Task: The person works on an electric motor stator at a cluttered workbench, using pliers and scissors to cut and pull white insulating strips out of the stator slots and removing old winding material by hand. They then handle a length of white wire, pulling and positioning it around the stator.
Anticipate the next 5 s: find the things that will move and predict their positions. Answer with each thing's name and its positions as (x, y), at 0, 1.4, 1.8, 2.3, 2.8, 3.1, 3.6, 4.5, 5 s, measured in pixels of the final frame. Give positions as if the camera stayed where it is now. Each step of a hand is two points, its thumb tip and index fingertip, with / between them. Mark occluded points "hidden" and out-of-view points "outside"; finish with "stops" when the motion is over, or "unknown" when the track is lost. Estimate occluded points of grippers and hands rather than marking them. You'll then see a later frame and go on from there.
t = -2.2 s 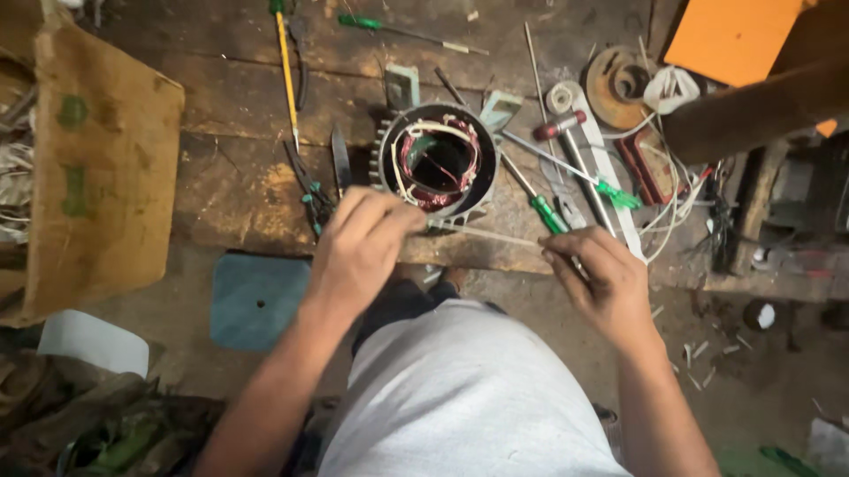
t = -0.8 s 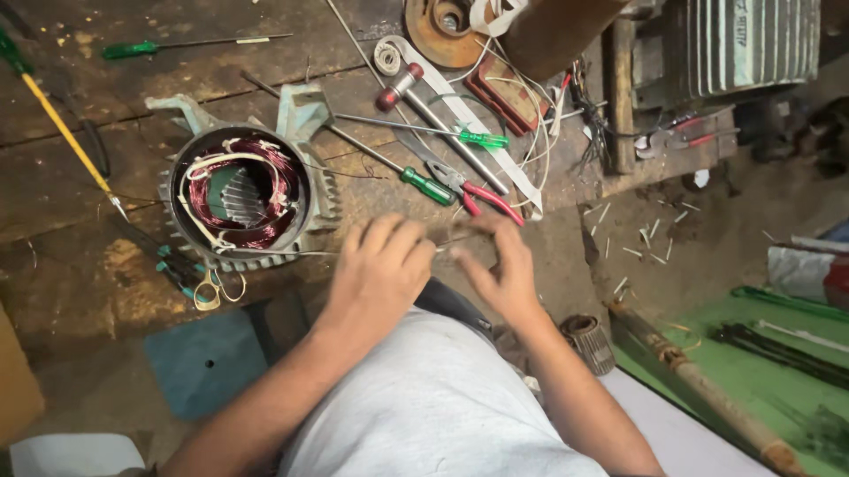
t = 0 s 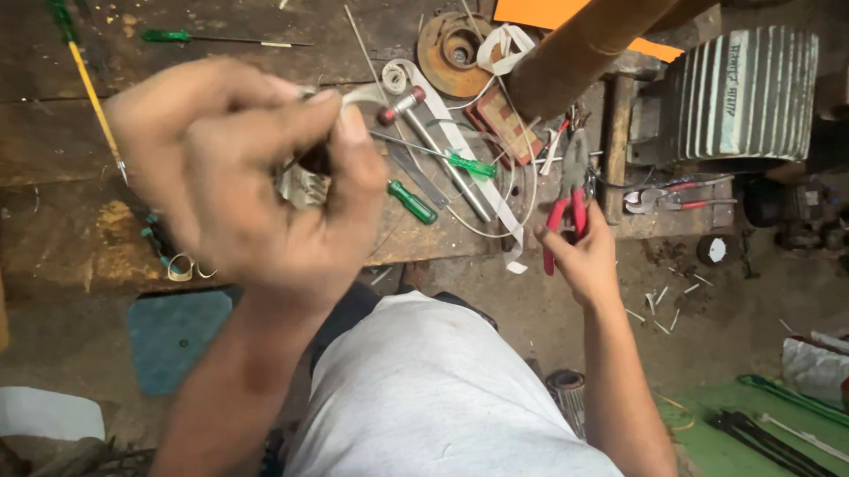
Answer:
red-handled pliers: (572, 196) (482, 216) (499, 158) (465, 137) stops
white insulating sleeve: (365, 90) (508, 183) (499, 243) (614, 154) (620, 133) (661, 142) (763, 198) (763, 253) (715, 356)
left hand: (350, 115)/(322, 112) (460, 192)/(452, 183) (485, 238)/(484, 221) (387, 253)/(409, 229) (338, 238)/(348, 234) (488, 291)/(485, 288) (512, 294)/(543, 259) (515, 303)/(551, 274) (513, 287)/(539, 253)
right hand: (542, 229)/(555, 214) (467, 231)/(474, 226) (499, 180)/(511, 144) (552, 247)/(538, 260) (578, 217)/(563, 215) (548, 255)/(542, 239) (579, 273)/(574, 256) (589, 281)/(597, 256) (545, 279)/(557, 267)

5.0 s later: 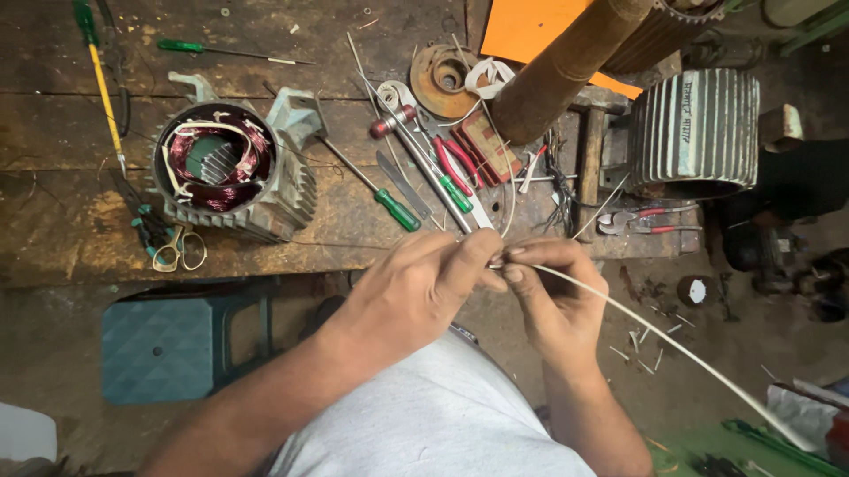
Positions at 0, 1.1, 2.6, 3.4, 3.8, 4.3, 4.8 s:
white insulating sleeve: (657, 331) (480, 226) (272, 286) (78, 206) stops
white insulating sleeve: (601, 207) (601, 207) (601, 207) (601, 207) (592, 218) (498, 215) (325, 209)
left hand: (479, 268)/(501, 233) (286, 225)/(301, 217) (262, 279)/(266, 277) (120, 237)/(131, 251) (206, 270)/(207, 272) (265, 274)/(259, 261) (276, 212)/(294, 195)
right hand: (511, 268)/(522, 257) (386, 223)/(386, 219) unknown

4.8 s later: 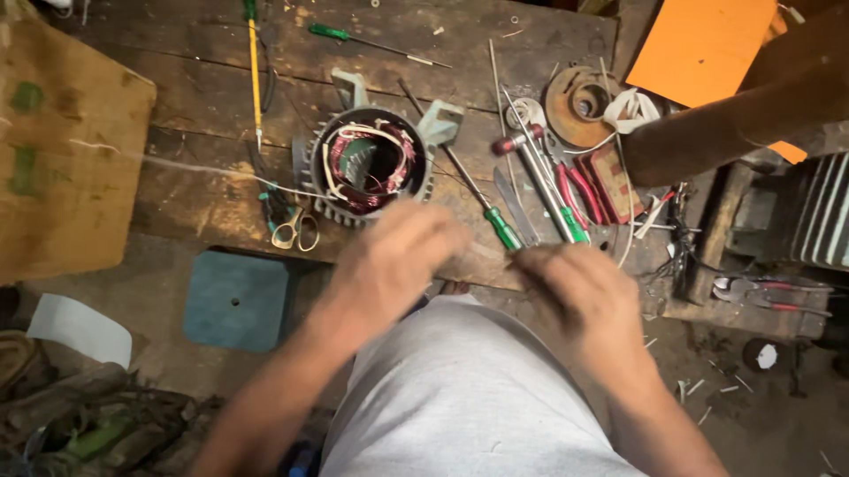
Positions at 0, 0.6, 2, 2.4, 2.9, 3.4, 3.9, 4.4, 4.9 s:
flat steel knife blade: (515, 207) (515, 207) (539, 241) (528, 282) (488, 268) (482, 255) (509, 258) (517, 262) (517, 262)
white insulating sleeve: (488, 252) (471, 178) (612, 198) (547, 217) (515, 240) (519, 193) (528, 217) (563, 217) (578, 193)
left hand: (435, 241)/(460, 231) (405, 142)/(424, 140) (544, 223)/(540, 218) (490, 263)/(481, 255) (482, 261)/(473, 253) (477, 249)/(470, 244) (509, 292)/(513, 286) (449, 179)/(455, 154) (516, 231)/(527, 226)
right hand: (518, 273)/(521, 256) (510, 204)/(504, 185) (539, 241)/(551, 224) (539, 312)/(545, 286) (508, 311)/(501, 267) (506, 298)/(494, 257) (522, 276)/(525, 251) (527, 278)/(507, 273) (546, 236)/(530, 221)

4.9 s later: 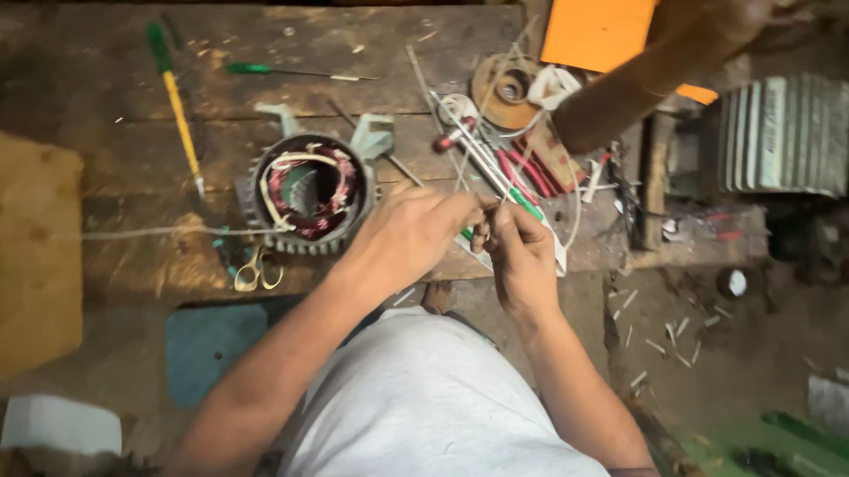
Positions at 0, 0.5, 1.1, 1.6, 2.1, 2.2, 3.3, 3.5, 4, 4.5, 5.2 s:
white insulating sleeve: (515, 172) (694, 215) outside outside outside outside (727, 284) (705, 280) (672, 261) (613, 233) (610, 228)
left hand: (461, 220)/(469, 214) (424, 267)/(446, 255) (623, 348)/(638, 332) (643, 358)/(701, 343) (646, 353)/(696, 336) (650, 354)/(691, 337) (526, 280)/(562, 254) (505, 257)/(525, 245) (519, 251)/(530, 233) (492, 236)/(512, 222) (497, 232)/(510, 217)
right hand: (493, 219)/(476, 207) (642, 309)/(635, 311) (716, 359)/(733, 345) (723, 360)/(744, 345) (722, 351)/(744, 339) (718, 351)/(738, 344) (604, 288)/(612, 274) (604, 275)/(605, 268) (565, 255)/(566, 252) (553, 232)/(554, 241) (539, 231)/(531, 234)

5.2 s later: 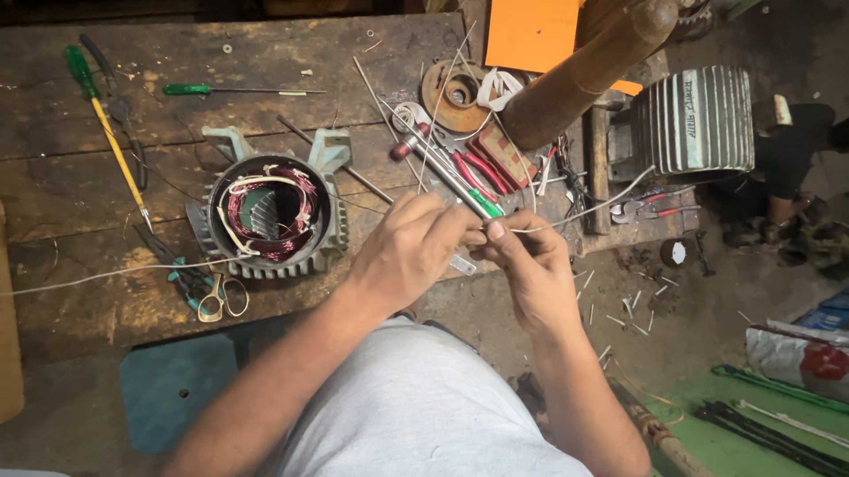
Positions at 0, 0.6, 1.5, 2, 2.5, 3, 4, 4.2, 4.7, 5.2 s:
white insulating sleeve: (564, 221) (517, 228) (615, 327) (415, 213) (331, 198) (308, 184) (381, 154) stops
long white insulating sleeve: (532, 188) (532, 188) (532, 188) (532, 188) (532, 188) (532, 188) (536, 233) (545, 222) (619, 274) (525, 306)
left hand: (461, 235)/(472, 221) (442, 225)/(445, 224) (556, 328)/(574, 322) (403, 231)/(404, 235) (361, 229)/(375, 212) (328, 212)/(341, 193) (311, 321)/(300, 316) (386, 306)/(379, 292) (438, 295)/(431, 286) (373, 302)/(363, 283)
right hand: (500, 230)/(493, 233) (484, 224)/(479, 226) (682, 335)/(661, 338) (700, 348)/(665, 341) (681, 361)/(656, 348) (685, 329)/(668, 328) (462, 224)/(469, 215) (486, 213)/(488, 206) (619, 262)/(620, 251) (423, 301)/(405, 282)

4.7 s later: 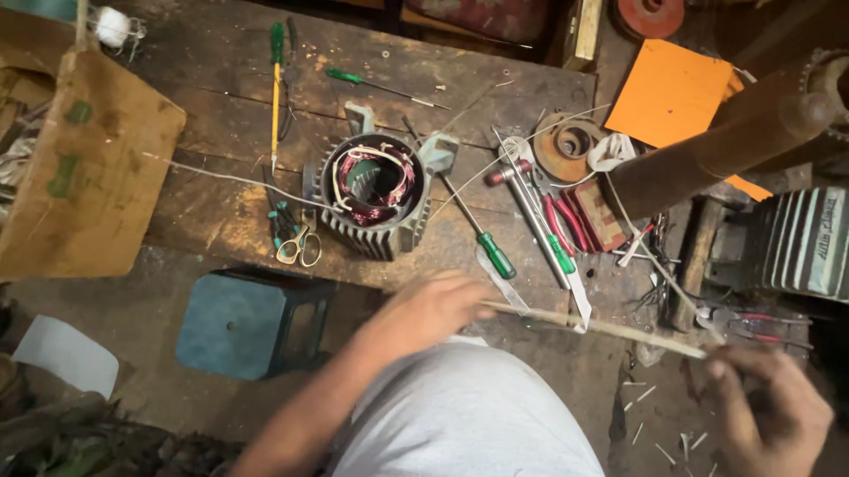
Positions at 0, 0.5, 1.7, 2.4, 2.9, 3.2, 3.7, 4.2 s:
flat steel knife blade: (503, 282) (503, 282) (503, 282) (503, 282) (502, 290) (518, 289) (548, 287) (526, 280)
white insulating sleeve: (252, 183) (252, 183) (415, 261) (395, 216) (431, 213) (456, 241) stops
long white insulating sleeve: (690, 347) (593, 343) (563, 342) (611, 356) (638, 303) (659, 290) (672, 264) (641, 327)
left hand: (488, 314)/(484, 304) (427, 294)/(424, 274) (402, 274)/(416, 259) (469, 287)/(490, 272) (505, 250)/(503, 238) (537, 255)/(534, 250) (532, 274)/(515, 270) (517, 275)/(505, 269)
right hand: (694, 356)/(699, 344) (473, 311)/(463, 285) (462, 318)/(466, 298) (486, 303)/(495, 289) (506, 305)/(520, 289) (517, 308)/(524, 287) (549, 322)/(558, 293) (527, 326)/(532, 286)

